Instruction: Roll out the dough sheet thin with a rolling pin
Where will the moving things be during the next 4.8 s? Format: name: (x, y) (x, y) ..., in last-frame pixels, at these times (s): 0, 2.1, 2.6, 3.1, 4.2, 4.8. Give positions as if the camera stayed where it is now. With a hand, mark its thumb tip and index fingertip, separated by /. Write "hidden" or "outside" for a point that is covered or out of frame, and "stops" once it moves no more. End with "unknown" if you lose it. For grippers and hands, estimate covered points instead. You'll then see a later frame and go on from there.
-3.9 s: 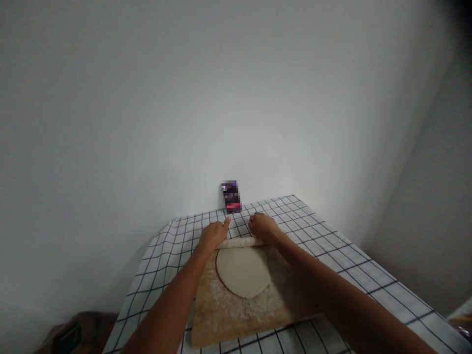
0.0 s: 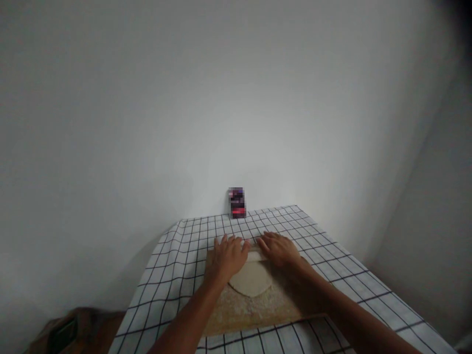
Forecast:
wooden rolling pin: (253, 256) (251, 250) (259, 265) (257, 261) (259, 287) (250, 256)
right hand: (259, 241)/(259, 242) (255, 231)/(255, 237) (266, 260)/(260, 252) (262, 251)/(259, 245) (270, 283)/(263, 268) (257, 231)/(261, 240)

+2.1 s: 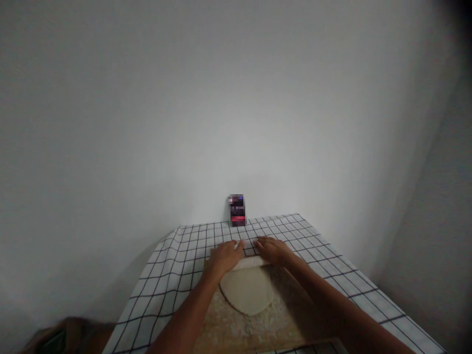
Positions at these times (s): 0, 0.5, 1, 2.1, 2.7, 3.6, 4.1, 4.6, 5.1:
wooden rolling pin: (250, 262) (259, 279) (257, 274) (258, 303) (249, 268) (257, 300) (249, 267) (253, 274) (257, 285)
right hand: (254, 241)/(255, 247) (266, 274)/(260, 264) (262, 263)/(259, 256) (270, 300)/(263, 282) (257, 241)/(261, 251) (269, 297)/(262, 281) (255, 241)/(259, 251) (263, 260)/(259, 260) (265, 270)/(260, 267)

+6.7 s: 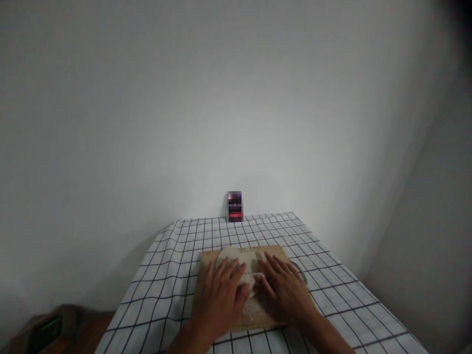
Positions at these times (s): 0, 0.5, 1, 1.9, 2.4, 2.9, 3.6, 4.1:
wooden rolling pin: (250, 280) (244, 255) (246, 257) (248, 261) (246, 252) (247, 258) (245, 285) (248, 281)
left hand: (247, 285)/(247, 266) (239, 233)/(233, 243) (239, 243)/(235, 242) (244, 250)/(241, 249) (243, 233)/(236, 245) (237, 246)/(236, 238) (233, 294)/(233, 271) (234, 267)/(237, 257)
right hand: (259, 278)/(256, 263) (250, 232)/(255, 241) unknown

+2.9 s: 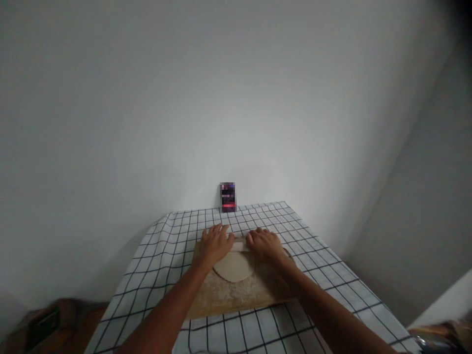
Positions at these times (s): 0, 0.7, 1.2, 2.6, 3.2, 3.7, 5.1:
wooden rolling pin: (239, 246) (237, 271) (239, 267) (246, 249) (238, 271) (232, 294) (265, 217)
flat round dough sheet: (235, 263) (235, 263) (235, 263) (235, 263) (235, 263) (235, 263) (249, 277)
left hand: (230, 235)/(228, 228) (226, 280)/(226, 259) (226, 255)/(230, 246) (242, 227)/(245, 228) (223, 260)/(230, 246) (196, 329)/(203, 295) (240, 253)/(231, 252)

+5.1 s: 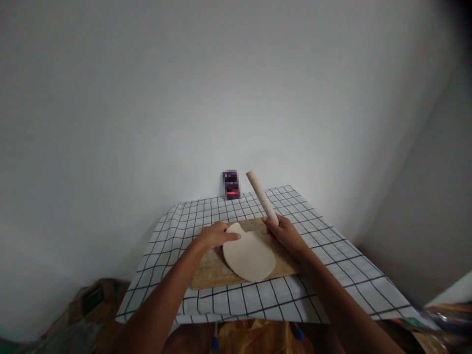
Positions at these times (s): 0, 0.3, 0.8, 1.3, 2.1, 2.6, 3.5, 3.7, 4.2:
wooden rolling pin: (264, 201) (264, 200) (240, 216) (243, 248) (246, 254) (248, 256) (246, 263) (270, 224) (277, 215)
flat round dough sheet: (249, 255) (233, 242) (233, 238) (233, 238) (233, 238) (233, 238) (233, 238) (233, 238) (238, 239)
left hand: (241, 235)/(233, 235) (228, 239)/(224, 240) (209, 225)/(213, 217) (227, 240)/(230, 228) (231, 244)/(233, 230) (232, 248)/(232, 233) (230, 272)/(232, 246) (215, 251)/(219, 245) (241, 259)/(243, 256)
right hand: (263, 217)/(269, 228) (263, 218)/(271, 227) (250, 229)/(261, 234) (252, 231)/(256, 235) (258, 237)/(252, 231) (260, 241)/(254, 235) (258, 265)/(261, 253) (279, 237)/(283, 241) (288, 229)/(290, 244)

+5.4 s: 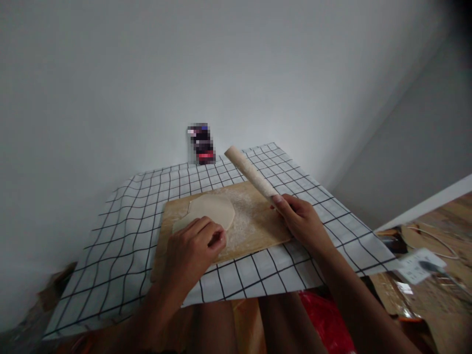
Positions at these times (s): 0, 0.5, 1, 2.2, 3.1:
wooden rolling pin: (256, 179) (256, 180) (255, 181) (215, 235) (220, 212)
flat round dough sheet: (209, 213) (208, 213) (207, 216) (191, 229) (191, 229)
left hand: (217, 230)/(219, 238) (219, 229)/(224, 234) (206, 242)/(227, 230) (183, 238)/(192, 220) (198, 202)/(201, 199)
right hand: (273, 196)/(271, 213) (273, 197)/(272, 213) (272, 199)/(271, 214) (229, 234)/(249, 231) (219, 186)/(221, 193)

